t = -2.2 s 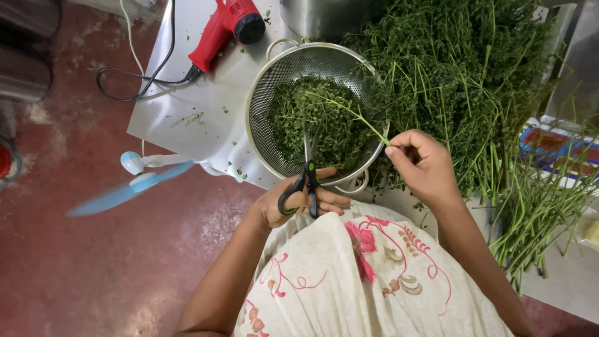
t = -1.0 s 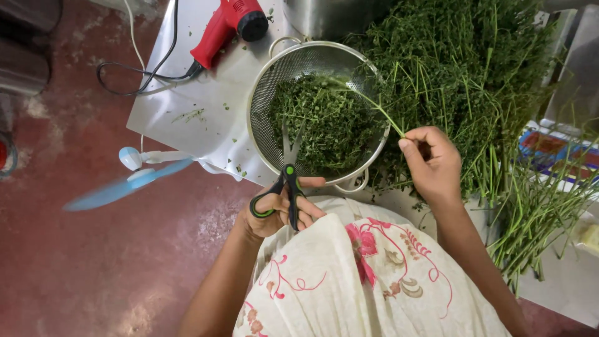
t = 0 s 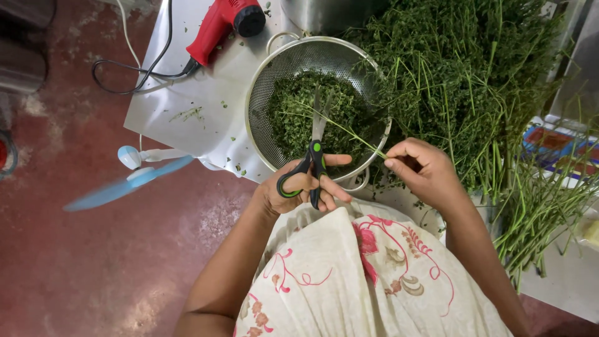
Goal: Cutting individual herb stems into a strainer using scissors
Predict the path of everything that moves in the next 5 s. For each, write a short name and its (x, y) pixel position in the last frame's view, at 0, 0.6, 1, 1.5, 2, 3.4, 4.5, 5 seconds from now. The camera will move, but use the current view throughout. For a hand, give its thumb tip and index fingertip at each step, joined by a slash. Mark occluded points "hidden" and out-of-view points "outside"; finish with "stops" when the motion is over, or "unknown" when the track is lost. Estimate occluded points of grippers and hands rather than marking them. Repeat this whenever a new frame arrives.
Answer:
black and green scissors: (316, 150) (311, 173) (317, 157) (315, 143) (321, 140) (303, 164) (333, 179) (330, 168)
green herb stem: (351, 133) (380, 121) (371, 141) (584, 186) hidden hidden hidden hidden
long green herb stem: hidden hidden hidden hidden hidden (399, 58) (304, 82) (349, 69)
left hand: (316, 186)/(348, 162) (315, 207)/(329, 183) (322, 187)/(342, 177) (326, 165)/(336, 156) (331, 160)/(345, 146) (319, 192)/(338, 159) (335, 206)/(372, 197) (340, 199)/(363, 180)
right hand: (388, 158)/(386, 157) (410, 151)/(412, 147) (406, 163)/(407, 159) (549, 200)/(550, 201) (494, 167)/(507, 167) (410, 136)/(404, 134) (363, 119)/(358, 118) (383, 124)/(377, 122)

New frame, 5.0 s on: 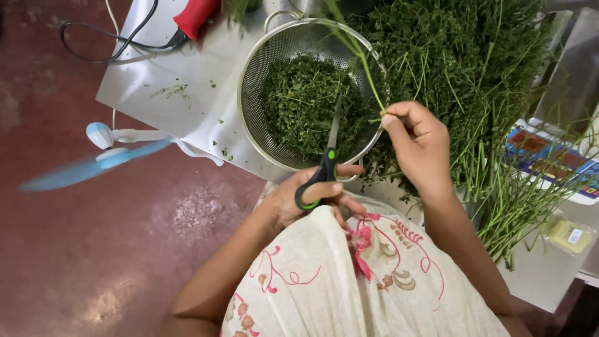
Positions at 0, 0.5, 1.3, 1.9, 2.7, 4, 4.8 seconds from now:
black and green scissors: (330, 157) (328, 159) (327, 156) (334, 147) (334, 149) (324, 137) (326, 149)
long green herb stem: (359, 54) (356, 74) (334, 96) (326, 108) (311, 95) (342, 99) (367, 104)
left hand: (341, 190)/(363, 172) (325, 202)/(363, 169) (320, 193)/(362, 170) (331, 185)/(366, 162) (341, 185)/(360, 161) (322, 175)/(363, 151) (328, 191)/(357, 151)
right hand: (388, 115)/(382, 113) (406, 126)/(402, 121) (397, 133)/(392, 125) (389, 152)/(383, 131) (357, 123)/(357, 119) (379, 130)/(379, 126) (403, 140)/(401, 136)

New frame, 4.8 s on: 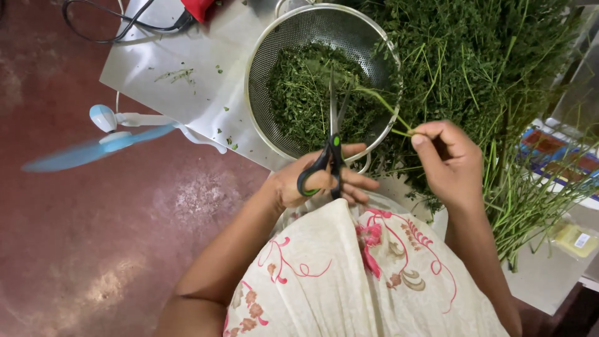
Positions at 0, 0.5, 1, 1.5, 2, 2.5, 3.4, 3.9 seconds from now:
black and green scissors: (335, 143) (317, 147) (325, 120) (313, 135) (332, 141) (347, 147) (309, 164) (301, 155)
long green herb stem: (379, 98) (444, 120) hidden hidden hidden hidden hidden hidden
branched green herb stem: hidden hidden hidden hidden (438, 87) (536, 70) (336, 63) (347, 51)
left hand: (335, 187)/(367, 146) (334, 163)/(344, 142) (344, 150)/(349, 134) (335, 164)/(338, 140) (354, 173)/(357, 146) (366, 180)/(370, 159) (314, 210)/(356, 166) (303, 196)/(338, 168)
right hand: (415, 137)/(413, 133) (475, 165)/(472, 165) outside (485, 136)/(486, 136) (421, 125)/(425, 119) (523, 136)/(549, 104) (377, 104)/(399, 67) (376, 104)/(396, 80)

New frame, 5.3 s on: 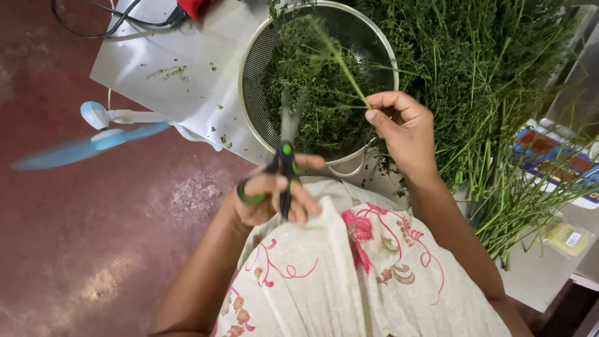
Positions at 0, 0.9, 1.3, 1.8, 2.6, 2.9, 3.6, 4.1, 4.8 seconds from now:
black and green scissors: (286, 152) (319, 169) (326, 153) (315, 153) (316, 151) (316, 154) (321, 150) (327, 151) (303, 161)
branched green herb stem: (340, 61) (362, 52) (320, 80) (349, 76) (361, 92) (354, 109) (363, 107) (352, 102) (365, 80)
left hand: (288, 183)/(323, 162) (314, 201)/(342, 188) (322, 187)/(351, 170) (316, 191)/(346, 162) (303, 188)/(348, 171) (301, 192)/(347, 177) (322, 180)/(341, 167) (332, 188)/(341, 160) (302, 201)/(330, 162)
right hand: (366, 112)/(370, 99) (375, 101)/(378, 91) (356, 122)/(357, 113) (377, 125)/(378, 115) (395, 136)/(396, 128) (392, 142)/(393, 134) (407, 140)/(405, 135) (377, 142)/(376, 121) (374, 91)/(371, 97)

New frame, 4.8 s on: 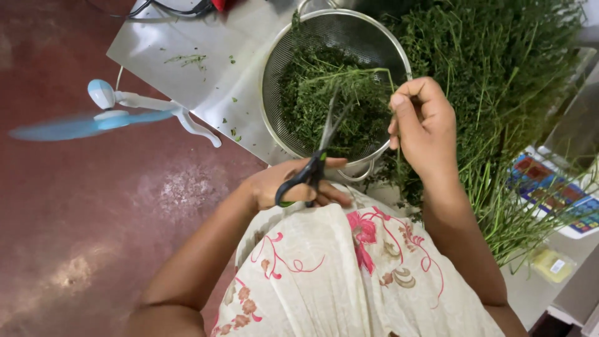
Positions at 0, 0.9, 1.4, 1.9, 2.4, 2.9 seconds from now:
black and green scissors: (320, 157) (325, 126) (321, 150) (319, 179) (327, 136) (312, 146)
branched green herb stem: (390, 86) (451, 82) (478, 80) hidden hidden hidden
left hand: (317, 195)/(346, 161) (333, 160)/(349, 143) (327, 193)/(344, 161) (336, 213)/(339, 179) (341, 175)/(348, 144) (323, 185)/(328, 149)
right hand: (398, 97)/(394, 103) (413, 116)/(415, 118) outside unknown

